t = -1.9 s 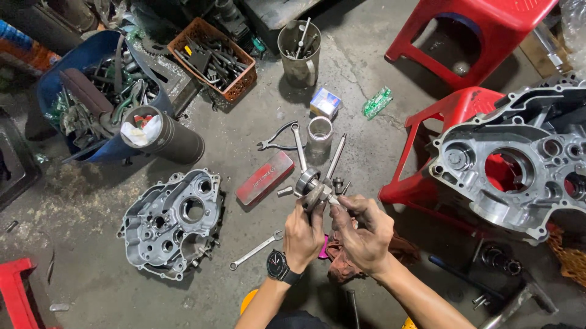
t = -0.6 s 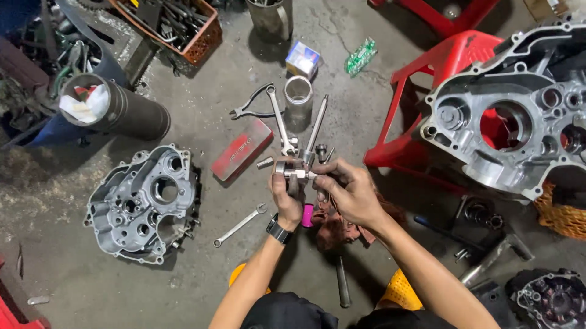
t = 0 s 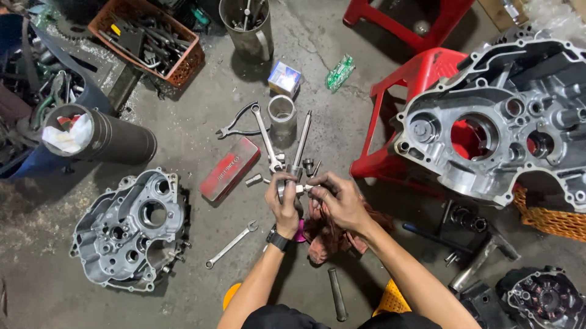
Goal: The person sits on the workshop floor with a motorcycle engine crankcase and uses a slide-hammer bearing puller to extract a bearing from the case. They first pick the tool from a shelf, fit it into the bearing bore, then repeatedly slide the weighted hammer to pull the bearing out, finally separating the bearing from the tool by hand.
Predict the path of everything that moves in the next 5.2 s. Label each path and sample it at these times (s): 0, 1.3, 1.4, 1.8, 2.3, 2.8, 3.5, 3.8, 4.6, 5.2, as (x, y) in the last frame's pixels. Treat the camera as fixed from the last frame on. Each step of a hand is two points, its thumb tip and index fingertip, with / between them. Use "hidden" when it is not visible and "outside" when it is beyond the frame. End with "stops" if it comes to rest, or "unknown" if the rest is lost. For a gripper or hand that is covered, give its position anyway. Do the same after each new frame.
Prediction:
ball bearing with puller collet: (293, 189) (294, 195) (294, 192) (299, 190) (298, 193) (297, 186) (297, 190) (297, 188) (282, 183) (276, 183)
slim silver combination wrench: (231, 245) (328, 193) (327, 188) (330, 178) (327, 177) (345, 190) (336, 195) (322, 199) (313, 199) (307, 193)
left hand: (291, 184)/(293, 178) (289, 193)/(293, 183) (292, 194)/(295, 178) (322, 196)/(302, 176) (311, 202)/(295, 177) (308, 205)/(288, 182) (308, 210)/(286, 189) (310, 207)/(288, 187) (297, 198)/(273, 182) (291, 202)/(271, 179)
right hand: (315, 188)/(312, 181) (318, 193)/(312, 185) (313, 189)/(309, 188) (317, 185)/(317, 186) (310, 186)/(312, 186) (338, 192)/(340, 181) (334, 198)/(334, 188) (321, 203)/(319, 194) (320, 225)/(326, 191) (309, 212)/(312, 196)

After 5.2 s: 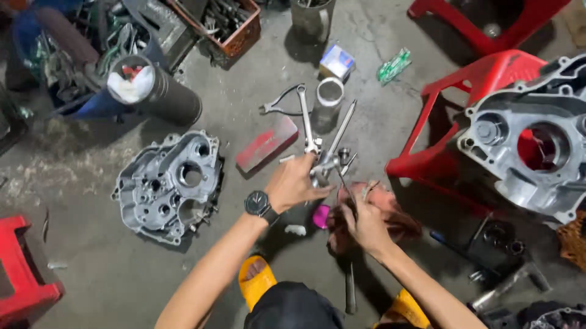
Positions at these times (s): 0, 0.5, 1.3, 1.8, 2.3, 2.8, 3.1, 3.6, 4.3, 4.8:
ball bearing with puller collet: (320, 170) (329, 190) (327, 175) (333, 177) (333, 181) stops
slim silver combination wrench: (345, 187) (336, 158) (350, 196) (370, 164) (372, 160) stops
left hand: (331, 191)/(316, 165) (336, 207)/(322, 181) (338, 194)/(317, 172) (341, 196)/(321, 175) (343, 201)/(326, 176) (343, 203)/(328, 178) (344, 199)/(327, 178) (344, 205)/(327, 179) stops
right hand: (343, 207)/(349, 191) (321, 135)/(321, 121) (359, 225)/(359, 207) (369, 174)/(372, 164) (351, 177)/(349, 164) (355, 180)/(351, 170) (355, 180)/(351, 179) (355, 186)/(353, 174) (354, 183)/(349, 173) (353, 184)/(348, 184)

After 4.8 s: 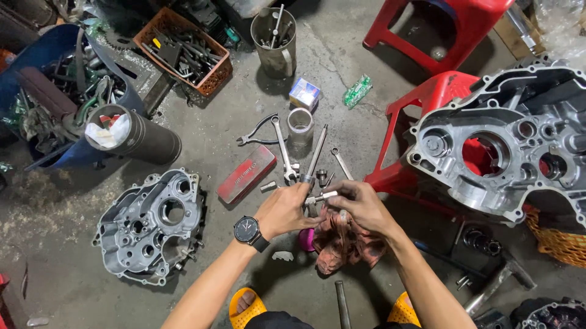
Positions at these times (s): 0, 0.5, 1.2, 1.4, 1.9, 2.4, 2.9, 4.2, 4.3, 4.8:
ball bearing with puller collet: (312, 200) (312, 200) (313, 202) (312, 203) (312, 202) (312, 204) (312, 202) (262, 201) (262, 212) (263, 235)
large adjustable wrench: (344, 235) (344, 235) (344, 235) (344, 235) (344, 235) (344, 235) (344, 235) (339, 202) (344, 201) (345, 207)
left hand: (323, 218)/(305, 195) (324, 218)/(304, 194) (323, 220)/(304, 196) (323, 219)/(305, 196) (321, 221)/(304, 196) (324, 220)/(305, 196) (324, 218)/(306, 195) (275, 201)/(274, 191) (266, 208)/(272, 200) (272, 235)/(268, 219)
right hand: (330, 197)/(327, 198) (330, 198)/(325, 191) (330, 201)/(325, 190) (331, 199)/(327, 199) (332, 198)/(328, 193) (333, 194)/(331, 207) (333, 202)/(330, 195) (337, 182)/(341, 188) (337, 174)/(345, 181) (343, 183)/(344, 181)

